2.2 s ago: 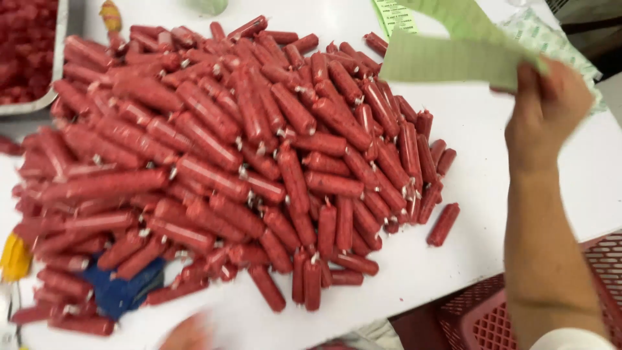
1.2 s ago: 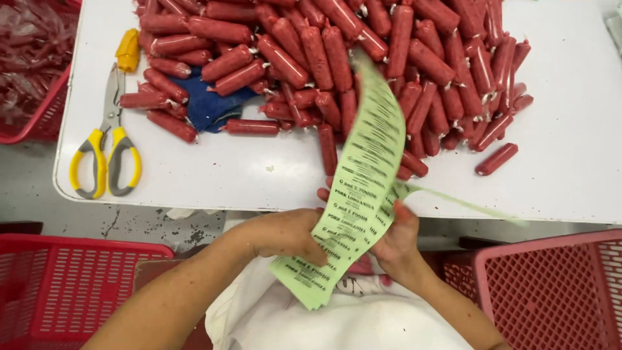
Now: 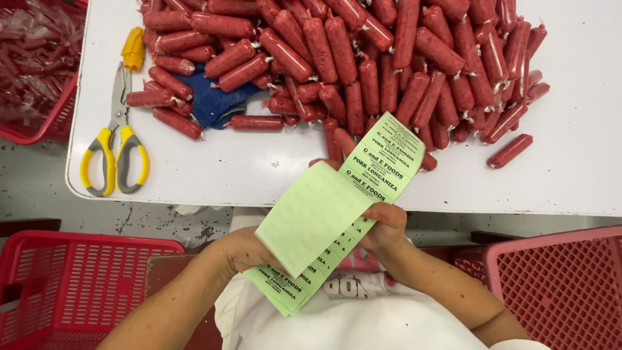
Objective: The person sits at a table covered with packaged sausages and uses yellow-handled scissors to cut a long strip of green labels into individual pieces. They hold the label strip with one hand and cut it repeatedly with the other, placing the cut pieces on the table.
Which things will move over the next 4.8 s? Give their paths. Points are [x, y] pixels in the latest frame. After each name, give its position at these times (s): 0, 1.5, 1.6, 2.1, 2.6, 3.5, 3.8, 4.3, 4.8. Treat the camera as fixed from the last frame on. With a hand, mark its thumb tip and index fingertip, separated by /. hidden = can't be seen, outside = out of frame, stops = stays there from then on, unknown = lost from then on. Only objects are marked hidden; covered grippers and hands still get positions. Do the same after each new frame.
stack of green label strips: [335, 214] [374, 83] [369, 95] [377, 119] [390, 98] [297, 157] [322, 181] [317, 163] [348, 163]
left hand: [301, 274]/[311, 253] [314, 180]/[302, 143] [308, 184]/[299, 149] [300, 177]/[289, 159] [305, 182]/[292, 150] [279, 170]/[282, 112] [291, 139]/[299, 120] [286, 140]/[297, 134] [154, 158]/[119, 142]
right hand: [369, 217]/[358, 161] [283, 154]/[273, 51] [263, 181]/[248, 59] [249, 190]/[263, 70] [262, 176]/[281, 77] [325, 255]/[310, 242] [381, 255]/[381, 178] [348, 192]/[313, 147] [347, 159]/[340, 137]

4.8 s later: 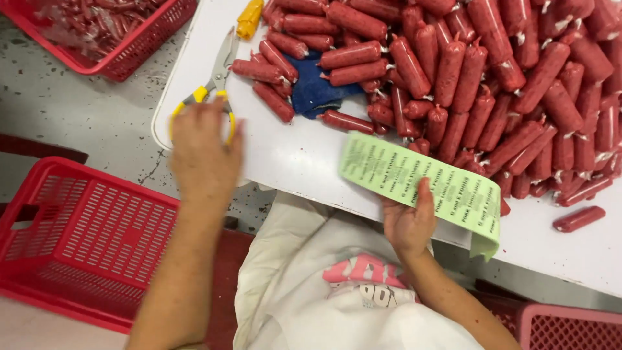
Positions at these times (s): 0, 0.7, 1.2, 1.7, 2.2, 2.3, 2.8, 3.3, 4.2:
stack of green label strips: [426, 185] [429, 185] [426, 196] [421, 194] [437, 173] [435, 173] [427, 187] stops
yellow-handled scissors: [212, 92] [248, 225] [309, 150] [324, 148] [313, 268] [312, 259] [337, 231] stops
left hand: [248, 128]/[225, 103] [249, 262]/[251, 192] [334, 181]/[312, 151] [345, 187]/[325, 141] [308, 288]/[324, 243] [312, 288]/[323, 239] [326, 263]/[341, 212] [330, 260]/[343, 208] [329, 258]/[342, 214]
right hand: [428, 181]/[424, 158] [424, 177]/[407, 159] [432, 188]/[406, 167] [405, 190]/[388, 168] [425, 164]/[405, 139] [425, 164]/[405, 139] [413, 177]/[391, 158] [412, 179]/[397, 161] [411, 182]/[393, 166]

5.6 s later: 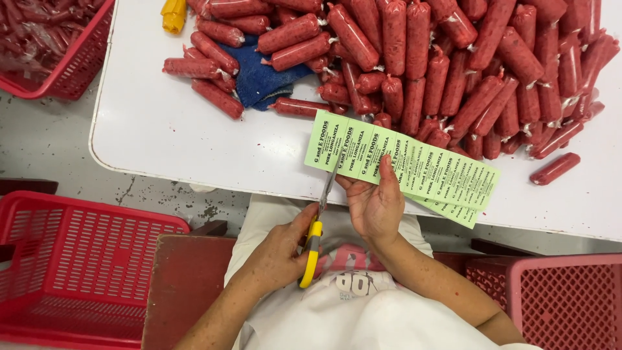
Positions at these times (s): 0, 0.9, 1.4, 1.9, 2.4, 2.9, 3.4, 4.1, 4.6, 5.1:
stack of green label strips: [402, 163] [397, 171] [396, 173] [393, 168] [395, 169] [425, 165] [403, 163] [398, 162] [396, 167] [396, 168]
yellow-handled scissors: [317, 220] [318, 224] [317, 217] [317, 207] [317, 202] [306, 243] [324, 224] [323, 221] [322, 218] [329, 210]
left hand: [320, 255]/[320, 204] [325, 254]/[317, 211] [324, 245]/[315, 204] [329, 237]/[327, 204] [328, 229]/[332, 203] [312, 263]/[319, 228] [313, 255]/[322, 207] [317, 252]/[319, 207] [316, 250]/[317, 208] [330, 238]/[327, 198]
right hand: [388, 159]/[369, 142] [383, 171]/[362, 158] [376, 169]/[356, 158] [372, 160]/[354, 155] [372, 157]/[356, 152] [392, 145]/[380, 114] [378, 148]/[360, 121] [373, 149]/[349, 125] [370, 153]/[342, 132] [373, 156]/[344, 142]

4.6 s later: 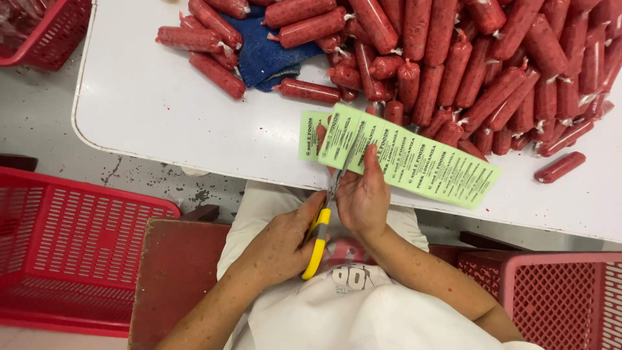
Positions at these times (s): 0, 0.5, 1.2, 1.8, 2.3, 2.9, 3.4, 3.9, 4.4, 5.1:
stack of green label strips: [408, 158] [406, 160] [413, 159] [432, 168] [428, 163] [449, 138] [442, 143] [438, 147] [436, 151] [429, 153]
yellow-handled scissors: [326, 209] [334, 201] [335, 196] [346, 147] [356, 121] [330, 239] [346, 212] [349, 207] stops
left hand: [319, 242]/[320, 198] [334, 230]/[332, 188] [340, 220]/[337, 189] [365, 193]/[343, 132] [359, 165]/[356, 109] [307, 267]/[331, 223] [334, 246]/[347, 192] [340, 238]/[348, 189] stops
right hand: [382, 142]/[352, 119] [383, 146]/[353, 129] [378, 140]/[356, 142] [392, 166]/[372, 142] [414, 162]/[397, 137] [458, 141]/[442, 107] [444, 145]/[431, 122] [446, 149]/[426, 126] [442, 153]/[417, 128] [434, 157]/[411, 137]

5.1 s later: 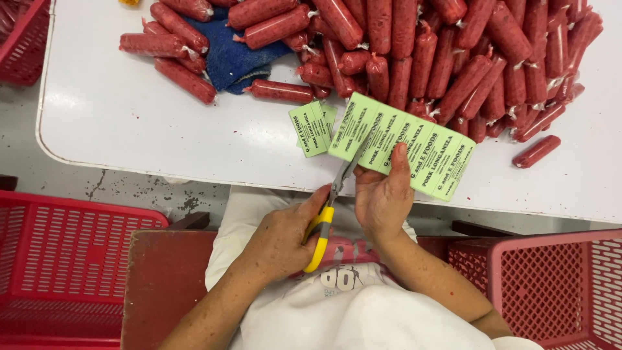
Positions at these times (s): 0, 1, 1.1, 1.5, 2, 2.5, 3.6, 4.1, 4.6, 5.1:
stack of green label strips: [402, 146] [380, 154] [381, 154] [388, 153] [399, 166] [413, 131] [416, 130] [407, 133] [384, 148] [380, 156]
yellow-handled scissors: [328, 204] [320, 198] [318, 195] [317, 189] [336, 135] [314, 150] [342, 206] [338, 203] [329, 202] [324, 196]
left hand: [320, 237]/[325, 191] [324, 230]/[318, 184] [323, 226]/[316, 183] [326, 219]/[317, 184] [349, 177]/[335, 125] [330, 193]/[318, 146] [338, 233]/[348, 183] [331, 233]/[343, 188] [336, 231]/[335, 189] [331, 222]/[326, 186]
right hand: [408, 149]/[384, 131] [374, 150]/[350, 136] [370, 149]/[345, 137] [365, 146]/[344, 134] [382, 165]/[375, 139] [425, 141]/[427, 110] [426, 138]/[423, 113] [416, 141]/[415, 113] [362, 160]/[380, 146] [346, 175]/[365, 153]

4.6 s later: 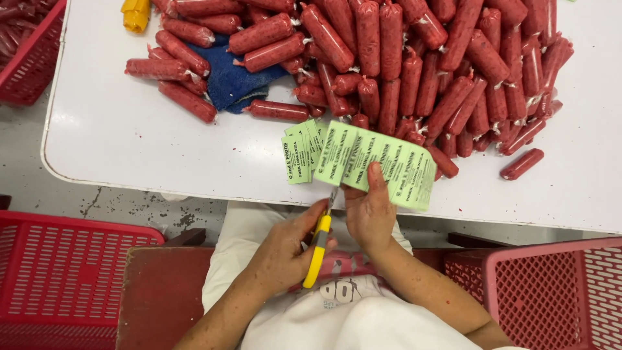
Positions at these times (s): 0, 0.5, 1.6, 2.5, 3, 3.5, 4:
stack of green label strips: [377, 163] [374, 171] [388, 170] [428, 156] [426, 155] [411, 165] [397, 171]
yellow-handled scissors: [326, 216] [320, 210] [305, 148] [338, 216] [338, 214] [332, 221] [326, 218]
left hand: [333, 244]/[331, 204] [327, 236]/[323, 201] [319, 183]/[305, 133] [324, 245]/[339, 195] [323, 246]/[339, 204] [329, 248]/[337, 207] [335, 245]/[332, 206]
right hand: [357, 175]/[373, 161] [341, 189]/[359, 168] [387, 176]/[390, 148] [426, 158]/[419, 129] [421, 158]/[423, 129] [399, 166]/[400, 140] [350, 185]/[375, 169]

